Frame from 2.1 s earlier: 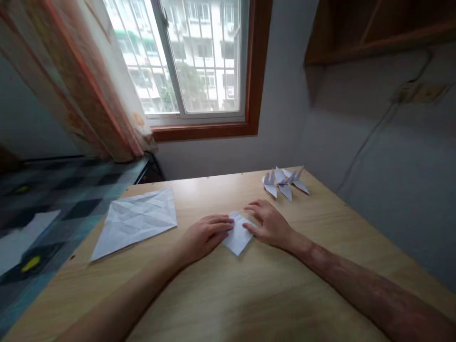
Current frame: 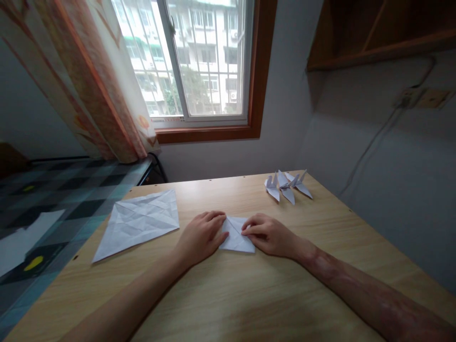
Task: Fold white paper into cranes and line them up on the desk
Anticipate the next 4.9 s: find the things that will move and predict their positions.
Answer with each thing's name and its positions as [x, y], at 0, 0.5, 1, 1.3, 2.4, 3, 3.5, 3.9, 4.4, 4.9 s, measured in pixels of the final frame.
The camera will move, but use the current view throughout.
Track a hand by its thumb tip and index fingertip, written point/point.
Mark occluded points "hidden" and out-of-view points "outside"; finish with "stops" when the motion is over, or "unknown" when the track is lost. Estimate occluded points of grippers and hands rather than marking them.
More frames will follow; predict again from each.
left hand: [226, 231]/[229, 222] [228, 234]/[222, 228] [227, 229]/[225, 229] [222, 230]/[229, 228] [230, 243]/[240, 236] [231, 246]/[237, 241] [226, 226]/[227, 233] [234, 230]/[235, 227] [239, 241]/[237, 237] [236, 232]/[238, 234]
right hand: [248, 236]/[240, 238] [245, 236]/[237, 233] [244, 244]/[232, 236] [244, 244]/[232, 236] [249, 246]/[237, 240] [251, 245]/[237, 222] [245, 238]/[239, 231] [248, 224]/[248, 226] [249, 224]/[248, 224] [245, 229]/[244, 225]

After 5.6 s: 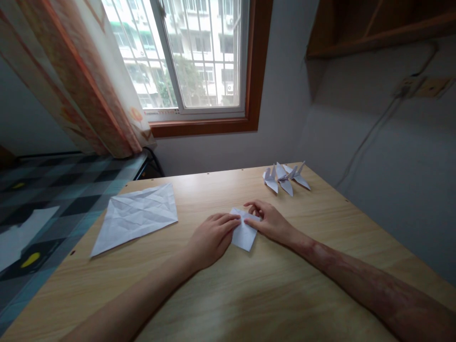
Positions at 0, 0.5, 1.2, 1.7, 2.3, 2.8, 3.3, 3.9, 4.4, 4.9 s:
small folded white paper: [244, 229] [235, 227] [233, 224] [233, 223] [234, 226] [236, 227] [236, 226] [238, 228] [238, 224] [243, 228]
left hand: [231, 231]/[244, 224] [225, 226]/[234, 217] [225, 225]/[224, 212] [225, 223]/[222, 208] [230, 227]/[230, 224] [228, 227]/[238, 213] [232, 233]/[238, 214] [233, 235]/[237, 216] [229, 227]/[229, 225] [236, 244]/[240, 232]
right hand: [246, 220]/[243, 208] [244, 234]/[232, 227] [245, 233]/[231, 221] [245, 234]/[230, 221] [242, 241]/[231, 225] [243, 236]/[235, 223] [242, 237]/[231, 215] [247, 227]/[239, 210] [248, 225]/[242, 213] [246, 222]/[247, 206]

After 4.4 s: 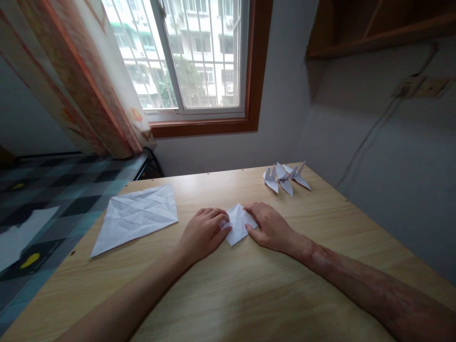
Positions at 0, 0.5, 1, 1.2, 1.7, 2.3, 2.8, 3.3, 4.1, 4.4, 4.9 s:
left hand: [230, 227]/[230, 225] [236, 244]/[240, 232] [229, 234]/[236, 232] [228, 230]/[234, 231] [231, 232]/[234, 227] [231, 239]/[236, 227] [229, 230]/[232, 227] [230, 222]/[228, 231] [213, 212]/[211, 205] [220, 217]/[227, 220] [226, 219]/[226, 219]
right hand: [248, 225]/[243, 213] [246, 222]/[247, 207] [251, 218]/[253, 217] [252, 213]/[255, 216] [250, 222]/[250, 228] [242, 247]/[228, 226] [247, 231]/[237, 228] [246, 228]/[237, 211] [243, 241]/[232, 227] [244, 229]/[236, 225] [249, 218]/[243, 209]

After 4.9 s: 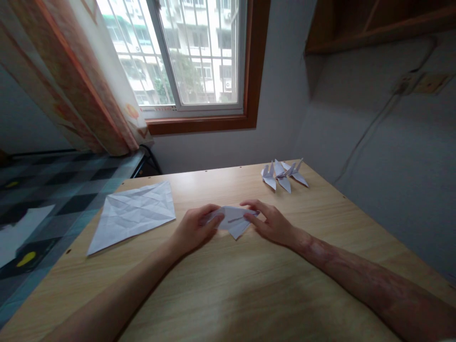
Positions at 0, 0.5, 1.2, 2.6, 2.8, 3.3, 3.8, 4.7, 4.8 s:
left hand: [223, 216]/[224, 217] [219, 216]/[215, 217] [228, 228]/[231, 221] [231, 236]/[232, 220] [229, 235]/[230, 224] [221, 220]/[226, 222] [221, 228]/[224, 225] [231, 231]/[231, 218] [230, 230]/[231, 218]
right hand: [246, 215]/[241, 206] [244, 219]/[240, 211] [245, 220]/[240, 210] [246, 216]/[247, 217] [247, 209]/[250, 215] [244, 226]/[243, 228] [240, 251]/[226, 226] [239, 240]/[226, 222] [240, 239]/[227, 219]

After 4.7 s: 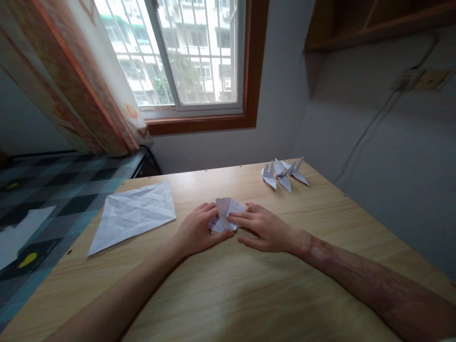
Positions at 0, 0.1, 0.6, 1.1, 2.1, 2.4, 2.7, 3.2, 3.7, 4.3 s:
small folded white paper: [227, 215] [227, 215] [227, 215] [230, 221] [227, 225] [226, 226] [228, 226] [231, 226] stops
left hand: [231, 231]/[231, 217] [230, 230]/[231, 217] [223, 218]/[221, 221] [226, 222]/[222, 225] [219, 214]/[215, 214] [218, 219]/[222, 221] [223, 230]/[227, 226] [226, 228]/[226, 230] [221, 232]/[233, 234] [230, 230]/[228, 233]
right hand: [239, 240]/[226, 222] [241, 238]/[227, 218] [242, 235]/[230, 222] [243, 229]/[235, 208] [243, 231]/[230, 223] [242, 236]/[232, 232] [242, 234]/[235, 234] [240, 230]/[242, 231] [243, 228]/[235, 231] [242, 224]/[239, 225]

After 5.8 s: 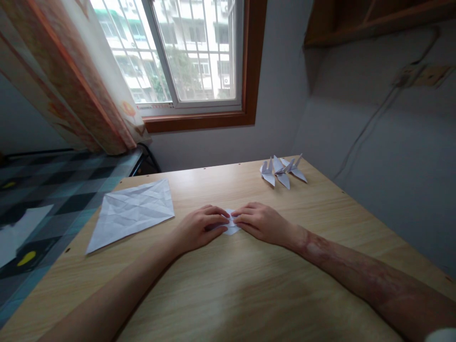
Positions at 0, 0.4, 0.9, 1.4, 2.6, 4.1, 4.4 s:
small folded white paper: [231, 222] [230, 222] [225, 216] [227, 213] [231, 217] [228, 219] [226, 220]
left hand: [226, 228]/[233, 226] [223, 224]/[230, 224] [224, 228]/[225, 212] [220, 216]/[222, 213] [221, 218]/[228, 217] [222, 218]/[224, 212] [221, 217]/[222, 213]
right hand: [238, 226]/[233, 226] [236, 224]/[233, 224] [234, 208]/[231, 210] [233, 211]/[230, 210] [237, 208]/[227, 203] [232, 219]/[226, 214] [231, 220]/[228, 218]

